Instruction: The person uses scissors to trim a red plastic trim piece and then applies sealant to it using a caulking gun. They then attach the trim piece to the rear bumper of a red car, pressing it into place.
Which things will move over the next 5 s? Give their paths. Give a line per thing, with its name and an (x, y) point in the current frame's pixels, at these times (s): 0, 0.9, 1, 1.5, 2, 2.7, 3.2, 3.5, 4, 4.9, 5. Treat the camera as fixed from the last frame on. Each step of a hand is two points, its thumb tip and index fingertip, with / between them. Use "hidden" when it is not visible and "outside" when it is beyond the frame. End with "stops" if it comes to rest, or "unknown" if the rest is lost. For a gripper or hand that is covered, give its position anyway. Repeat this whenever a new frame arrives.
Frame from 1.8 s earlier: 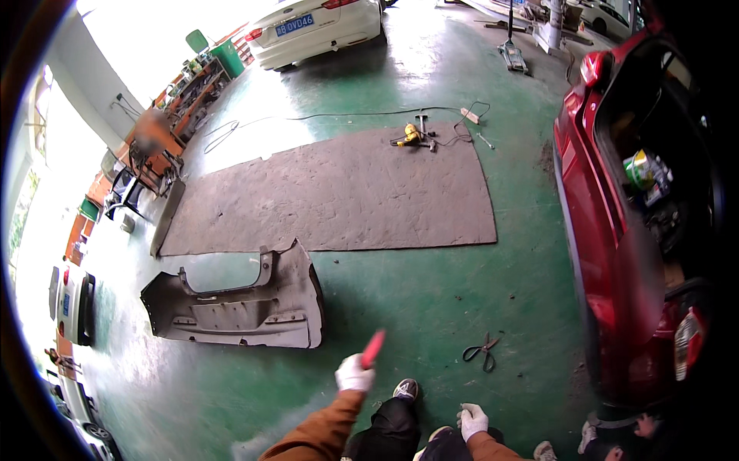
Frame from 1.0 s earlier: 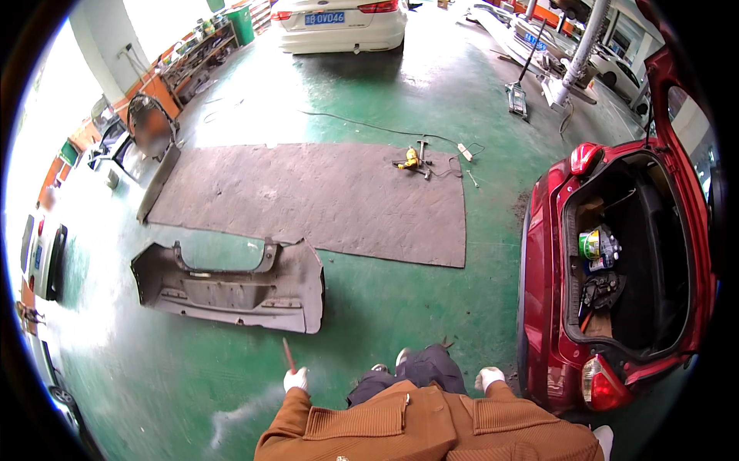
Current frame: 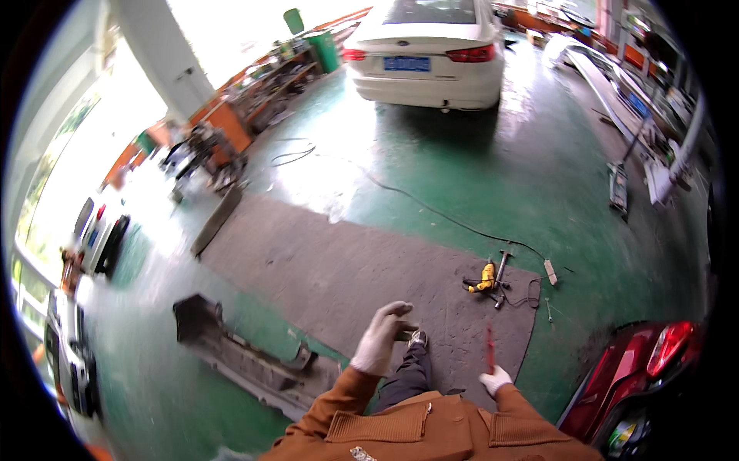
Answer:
red plastic trim piece: (490, 350) (538, 212) (538, 185) (542, 190) (565, 135) (574, 119) (571, 95) (565, 67) (564, 83) (553, 57) (554, 58)
left hand: (392, 314)/(404, 306) (430, 82)/(427, 80) (412, 124)/(410, 125) (444, 137)/(442, 139) (480, 112)/(479, 115) (516, 85)/(515, 87) (519, 80)/(516, 82) (524, 74)/(522, 77) (508, 54)/(506, 56) (518, 49)/(516, 52) (516, 45)/(515, 47)
right hand: (480, 375)/(486, 368) (526, 224)/(528, 228) (526, 197)/(527, 200) (527, 188)/(530, 200) (555, 138)/(556, 140) (566, 116)/(567, 121) (567, 95)/(568, 100) (562, 70)/(563, 72) (559, 81)/(561, 86) (550, 57)/(552, 60) (550, 58)/(552, 60)

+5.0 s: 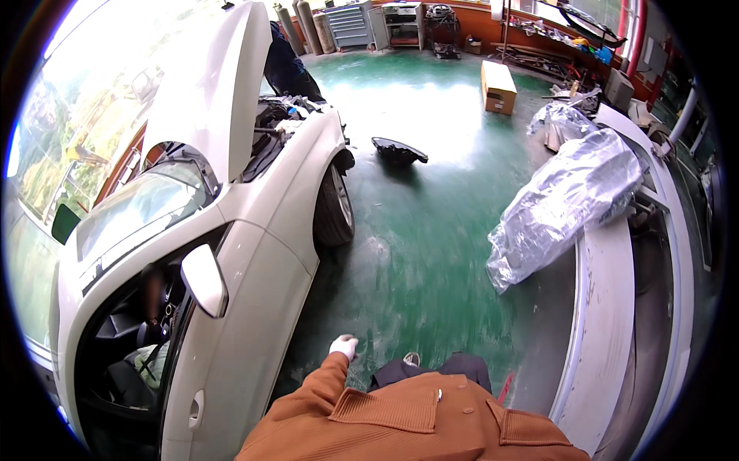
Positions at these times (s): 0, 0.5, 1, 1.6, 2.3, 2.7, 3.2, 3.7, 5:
red plastic trim piece: (506, 388) (529, 248) (529, 167) (513, 158) (499, 81) (495, 89) (499, 43) (494, 53) hidden
left hand: (356, 339)/(354, 337) (377, 291)/(374, 296) (412, 203)/(412, 206) (405, 128)/(405, 133) (416, 100)/(414, 102) (416, 47)/(413, 50) (429, 48)/(426, 49) (452, 23)/(452, 25) (546, 9)/(549, 11)
right hand: (482, 401)/(484, 404) (521, 268)/(522, 272) (523, 180)/(525, 184) (503, 163)/(507, 173) (492, 84)/(494, 87) (487, 89)/(489, 94) (493, 44)/(495, 46) (484, 50)/(485, 55) (517, 48)/(517, 49)

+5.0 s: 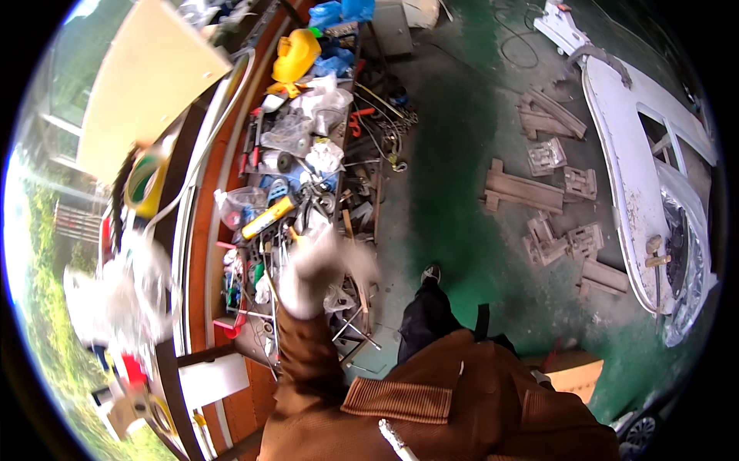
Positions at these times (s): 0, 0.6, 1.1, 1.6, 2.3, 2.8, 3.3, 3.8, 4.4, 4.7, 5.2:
red plastic trim piece: hidden (548, 302) (535, 323) (511, 411) (549, 407) (575, 400) (647, 415) (622, 418) hidden hidden hidden
yellow caulking gun: (270, 216) (288, 254) (374, 249) (478, 239) (575, 262) (651, 279) (663, 306) (684, 320) hidden hidden hidden
left hand: (329, 233)/(350, 212) (286, 221)/(274, 211) (349, 195)/(337, 181) (471, 256)/(466, 243) (578, 261)/(576, 248) (646, 284)/(647, 274) (657, 314)/(655, 304) (679, 326)/(678, 318) (690, 340)/(689, 333) (688, 343)/(688, 337) unknown
right hand: (526, 372)/(528, 371) (528, 326)/(533, 329) (512, 337)/(510, 343) (494, 403)/(490, 405) (541, 397)/(538, 400) (574, 391)/(569, 391) (647, 410)/(643, 412) (626, 409)/(622, 411) unknown

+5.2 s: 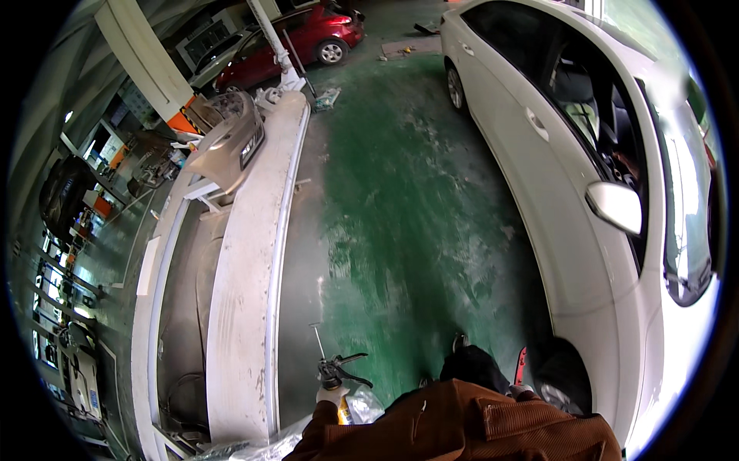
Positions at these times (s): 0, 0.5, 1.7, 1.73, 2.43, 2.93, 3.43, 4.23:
red plastic trim piece: (521, 366) (496, 227) (448, 109) (450, 101) (440, 73) (403, 31) (410, 22) (419, 10)
yellow caulking gun: (336, 390) (356, 322) (345, 147) (351, 144) (357, 70) (381, 35) (399, 22) (418, 8)
left hand: (350, 388)/(340, 384) (368, 323)/(360, 328) (357, 143)/(350, 147) (359, 140)/(352, 145) (361, 70)/(355, 73) (383, 35)/(380, 35) (405, 21)/(405, 20) (419, 12)/(420, 12)
right hand: (506, 392)/(507, 394) (494, 249)/(496, 250) (445, 111)/(446, 116) (446, 107)/(447, 111) (439, 75)/(439, 77) (406, 33)/(405, 35) (410, 25)/(410, 26) (424, 7)/(419, 9)

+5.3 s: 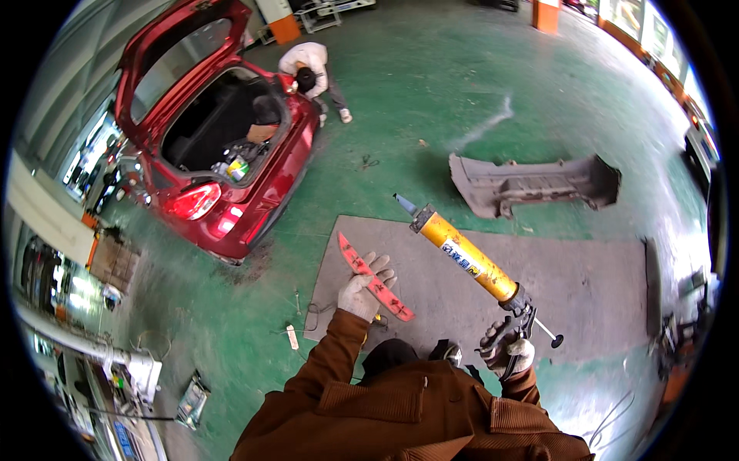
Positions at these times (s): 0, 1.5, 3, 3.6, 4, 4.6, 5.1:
red plastic trim piece: (374, 280) (338, 139) (334, 149) stops
yellow caulking gun: (478, 265) (352, 120) (343, 141) (341, 143) stops
left hand: (367, 278)/(372, 255) (331, 131)/(332, 133) (331, 141)/(330, 141) (329, 142)/(328, 142) stops
right hand: (514, 349)/(499, 324) (371, 119)/(360, 119) (360, 151)/(352, 149) (356, 155)/(349, 153) (352, 161)/(346, 157) stops

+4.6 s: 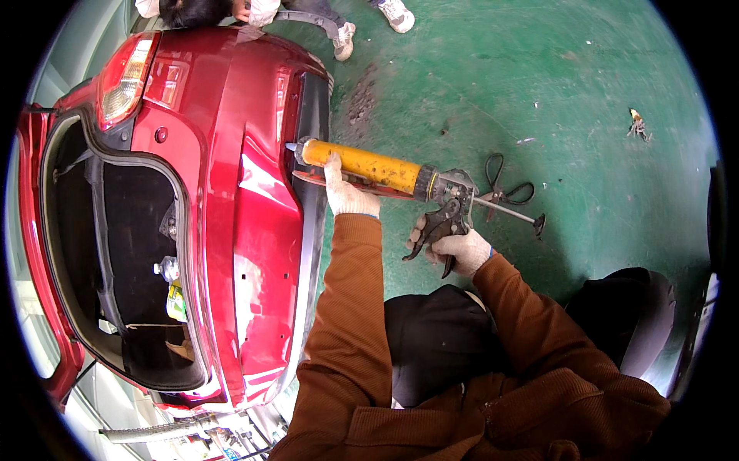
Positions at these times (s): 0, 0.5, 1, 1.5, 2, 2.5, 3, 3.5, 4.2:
red plastic trim piece: (356, 187) (357, 185) (359, 185) (365, 186) (369, 188) (369, 198) (369, 199) (368, 197) (370, 168)
yellow caulking gun: (387, 172) (389, 170) (391, 170) (395, 171) (400, 170) (399, 178) (397, 177) (398, 177) (401, 151)
left hand: (330, 156)/(343, 153) (333, 154)/(345, 151) (335, 154)/(347, 152) (339, 153)/(349, 154) (344, 153)/(352, 156) (346, 164)/(353, 169) (343, 167)/(351, 171) (341, 165)/(350, 170) (347, 131)/(352, 136)
right hand: (439, 247)/(420, 224) (440, 247)/(424, 225) (442, 245)/(429, 226) (444, 249)/(427, 227) (452, 244)/(434, 224) (458, 246)/(438, 228) (455, 249)/(442, 232) (453, 246)/(440, 231) (445, 228)/(432, 209)

